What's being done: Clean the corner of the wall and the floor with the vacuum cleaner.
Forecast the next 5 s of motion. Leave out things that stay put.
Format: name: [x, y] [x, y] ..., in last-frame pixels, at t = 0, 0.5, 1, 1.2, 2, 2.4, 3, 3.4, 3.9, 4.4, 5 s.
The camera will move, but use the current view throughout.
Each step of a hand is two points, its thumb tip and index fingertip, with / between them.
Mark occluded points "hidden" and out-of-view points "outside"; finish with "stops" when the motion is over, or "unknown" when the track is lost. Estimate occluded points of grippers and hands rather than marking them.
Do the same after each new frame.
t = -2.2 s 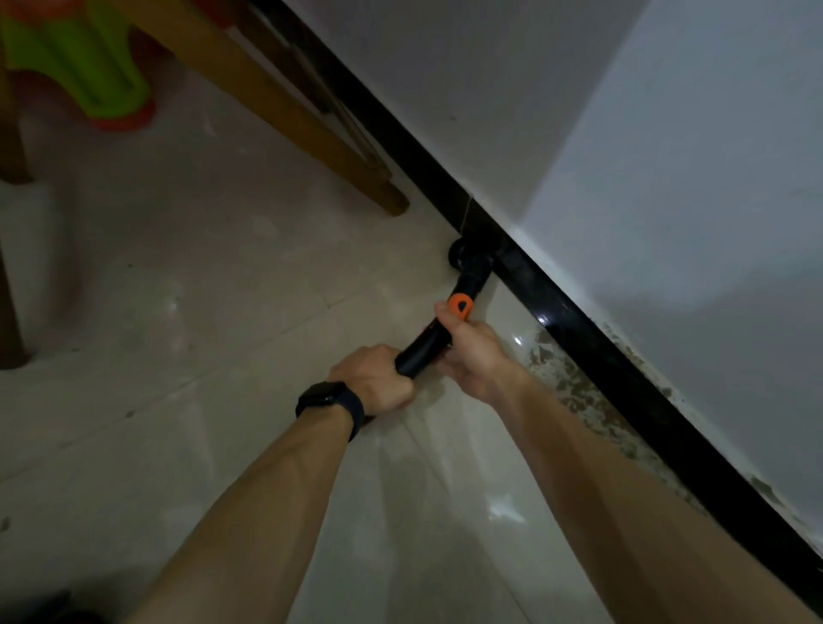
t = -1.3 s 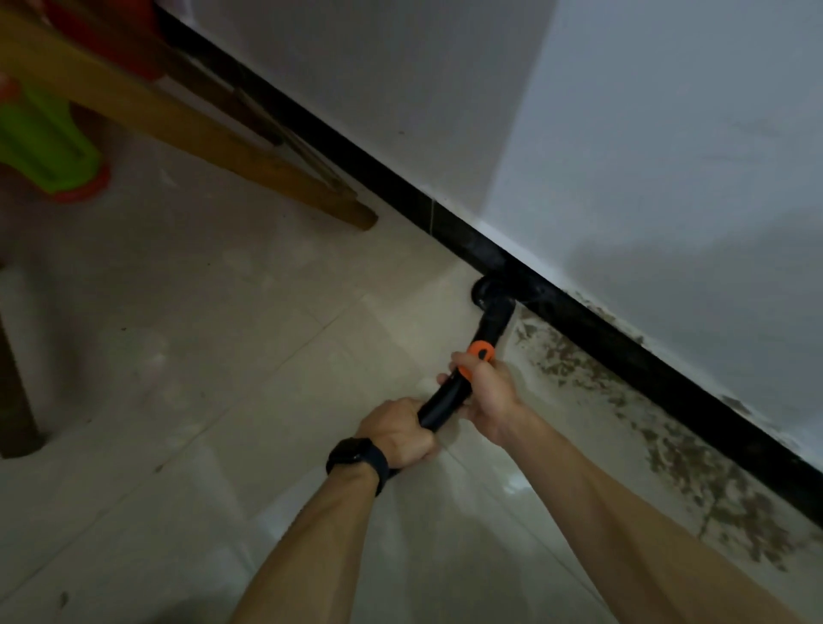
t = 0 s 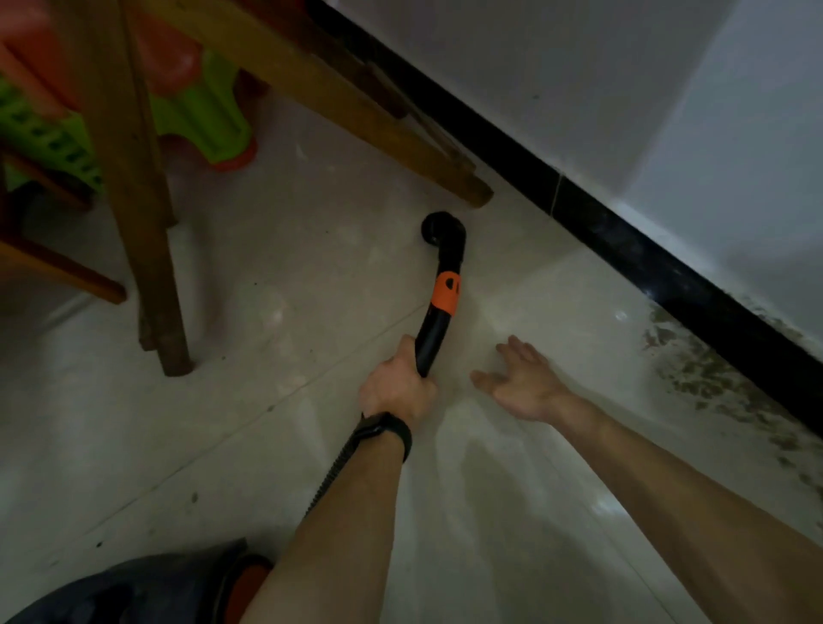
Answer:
black vacuum hose wand with orange collar and round brush: [446, 291] [420, 236] [413, 256] [447, 272] [492, 252] [498, 199] [493, 212] [550, 310] [667, 401] [603, 306] [512, 162]
left hand: [420, 373]/[414, 352] [397, 307]/[388, 290] [398, 333]/[392, 318] [413, 345]/[409, 324] [460, 328]/[456, 311] [480, 280]/[473, 264] [470, 287]/[465, 272] [481, 375]/[488, 356] [577, 487]/[587, 465] [543, 409]/[547, 385] [497, 253]/[489, 237]
right hand: [472, 369]/[500, 340] [472, 387]/[490, 330] [472, 384]/[492, 333] [475, 385]/[490, 333] [507, 427]/[515, 359] [514, 430]/[513, 357] [517, 433]/[513, 358] [530, 416]/[514, 357] [628, 384]/[617, 390] [605, 346]/[587, 365] [524, 392]/[554, 329]

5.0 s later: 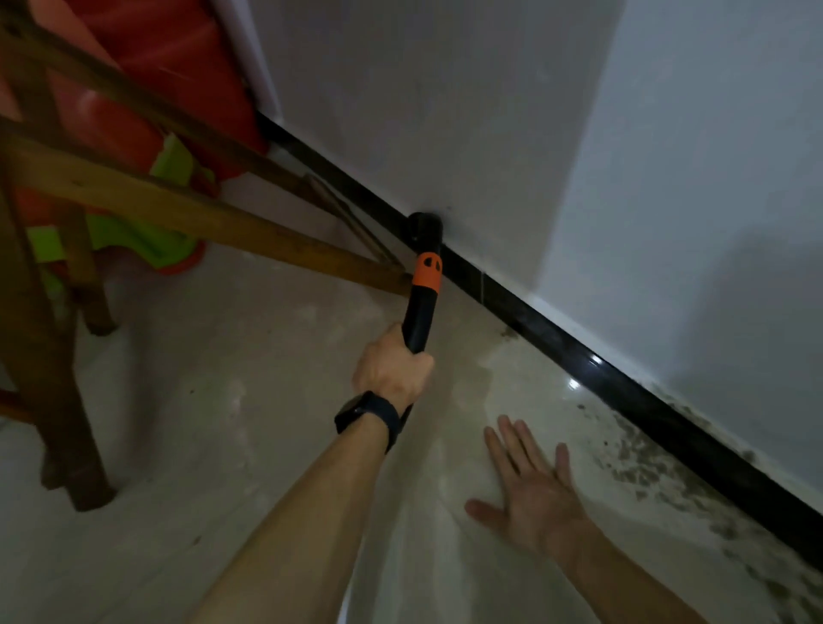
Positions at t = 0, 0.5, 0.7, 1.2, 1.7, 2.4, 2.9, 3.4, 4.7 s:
black vacuum hose wand with orange collar and round brush: [427, 272] [416, 292] [415, 276] [430, 300] [465, 358] [514, 433] [555, 483] [556, 559] [594, 521]
left hand: [421, 357]/[413, 340] [445, 379]/[439, 367] [443, 353]/[438, 343] [456, 380]/[449, 371] [464, 451]/[467, 439] [496, 556]/[503, 542] outside/[540, 618] outside outside
right hand: [466, 497]/[491, 423] [465, 497]/[492, 417] [461, 491]/[489, 436] [466, 499]/[492, 417] [479, 493]/[491, 422] [510, 424]/[499, 436] [517, 476]/[517, 485] [514, 563]/[516, 564] [552, 522]/[559, 544]

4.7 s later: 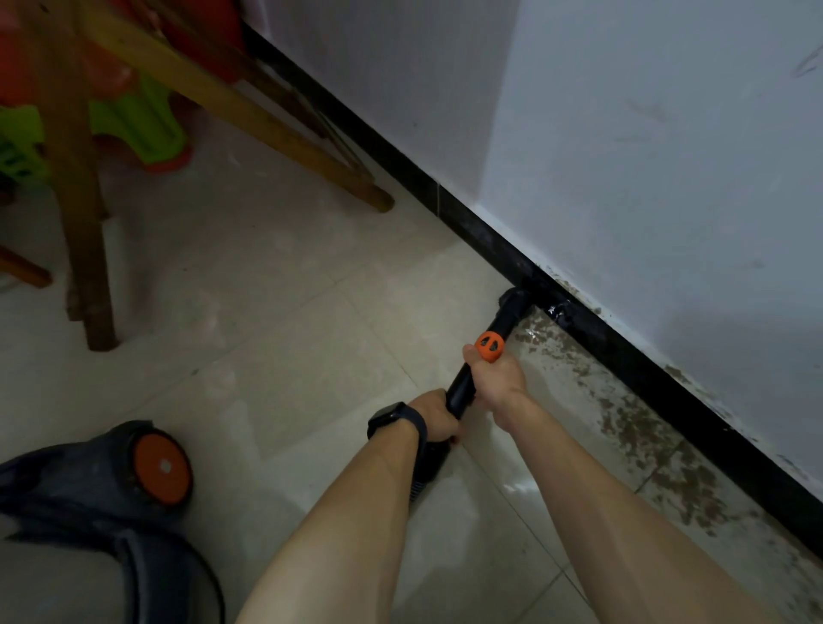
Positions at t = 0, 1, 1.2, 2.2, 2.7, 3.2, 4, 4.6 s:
black vacuum hose wand with orange collar and round brush: [489, 346] [488, 346] [504, 357] [450, 368] [502, 388] [503, 368] [534, 402] [501, 384]
left hand: [460, 436]/[458, 417] [446, 437]/[457, 421] [460, 451]/[470, 440] [398, 450]/[405, 449] [444, 481]/[450, 477] [457, 452]/[450, 432] [496, 519]/[482, 495] [440, 478]/[445, 467]
right hand: [461, 343]/[464, 362] [465, 342]/[469, 359] [475, 347]/[477, 371] [426, 359]/[435, 367] [478, 377]/[484, 388] [480, 356]/[490, 370] [515, 392]/[535, 409] [482, 373]/[495, 390]

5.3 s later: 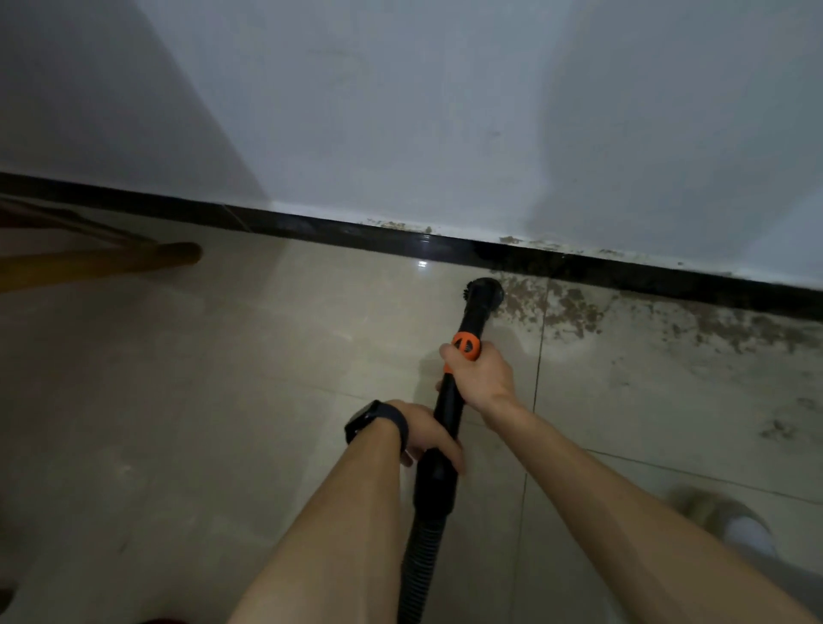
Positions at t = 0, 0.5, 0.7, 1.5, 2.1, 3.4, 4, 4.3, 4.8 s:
black vacuum hose wand with orange collar and round brush: [465, 347] [430, 384] [413, 412] [503, 392] [474, 431] [390, 511] [458, 492] [505, 513] [500, 516]
left hand: [471, 464]/[453, 451] [411, 504]/[406, 490] [417, 547]/[408, 534] [514, 526]/[480, 495] [431, 559]/[433, 531] [315, 555]/[319, 547] [392, 529]/[390, 525] [446, 582]/[444, 554] [478, 570]/[464, 567]
right hand: [437, 345]/[451, 355] [399, 388]/[420, 390] [388, 423]/[404, 417] [480, 390]/[497, 397] [448, 439]/[452, 443] [410, 485]/[416, 495] [499, 464]/[506, 469] [542, 478]/[539, 478] [521, 462]/[522, 466]

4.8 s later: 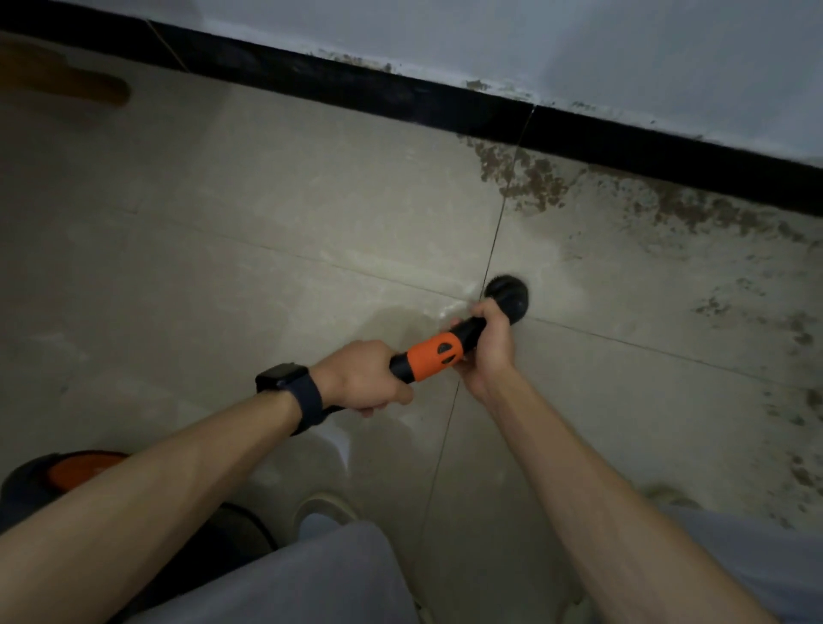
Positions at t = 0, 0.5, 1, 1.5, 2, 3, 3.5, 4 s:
black vacuum hose wand with orange collar and round brush: [435, 355] [480, 341] [507, 518] [475, 509] [420, 585] [483, 502] [507, 361] [473, 358]
left hand: [408, 397]/[394, 394] [497, 404]/[487, 408] [519, 586]/[506, 577] [499, 576]/[489, 584] outside [493, 580]/[487, 574] [505, 413]/[502, 411] [479, 404]/[483, 409]
right hand: [462, 313]/[463, 315] [444, 307]/[455, 307] [481, 467]/[488, 469] [447, 452]/[455, 443] [380, 525]/[398, 506] [470, 440]/[480, 436] [492, 317]/[496, 317] [460, 327]/[469, 329]

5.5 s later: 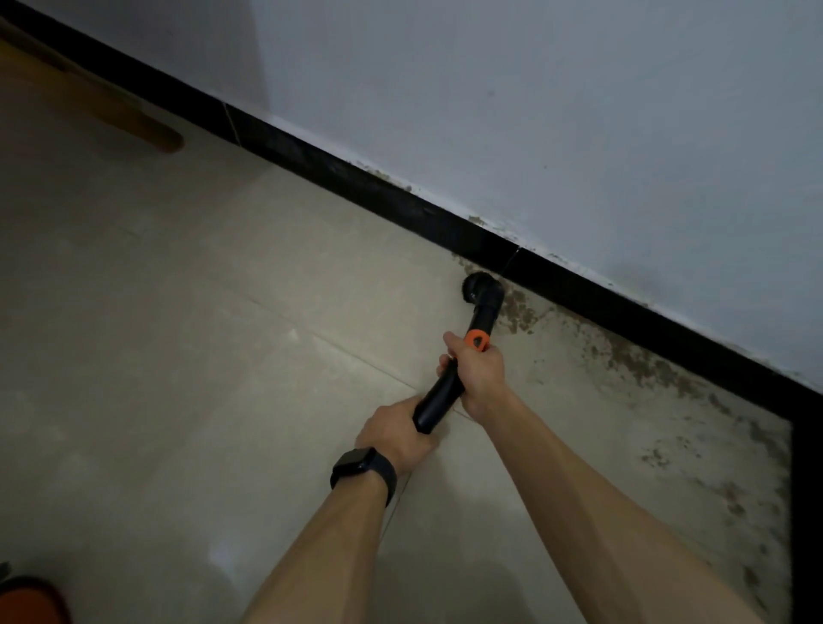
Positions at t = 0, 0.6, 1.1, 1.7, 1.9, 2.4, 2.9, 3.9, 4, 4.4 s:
black vacuum hose wand with orange collar and round brush: [476, 341] [464, 328] [442, 327] [463, 438] [478, 410] [484, 383] [487, 357] [463, 336] [463, 353] [486, 434]
left hand: [434, 432]/[432, 418] [426, 412]/[423, 401] [404, 412]/[399, 400] [373, 518]/[384, 504] [405, 508]/[411, 499] [424, 480]/[430, 465] [430, 447]/[432, 432] [417, 424]/[409, 403] [410, 440]/[407, 417] [384, 519]/[394, 507]
right hand: [443, 337]/[457, 344] [436, 327]/[449, 334] [414, 319]/[430, 329] [439, 422]/[444, 430] [455, 396]/[465, 407] [457, 376]/[470, 383] [463, 349]/[474, 356] [439, 334]/[449, 337] [441, 345]/[452, 351] [466, 414]/[477, 429]

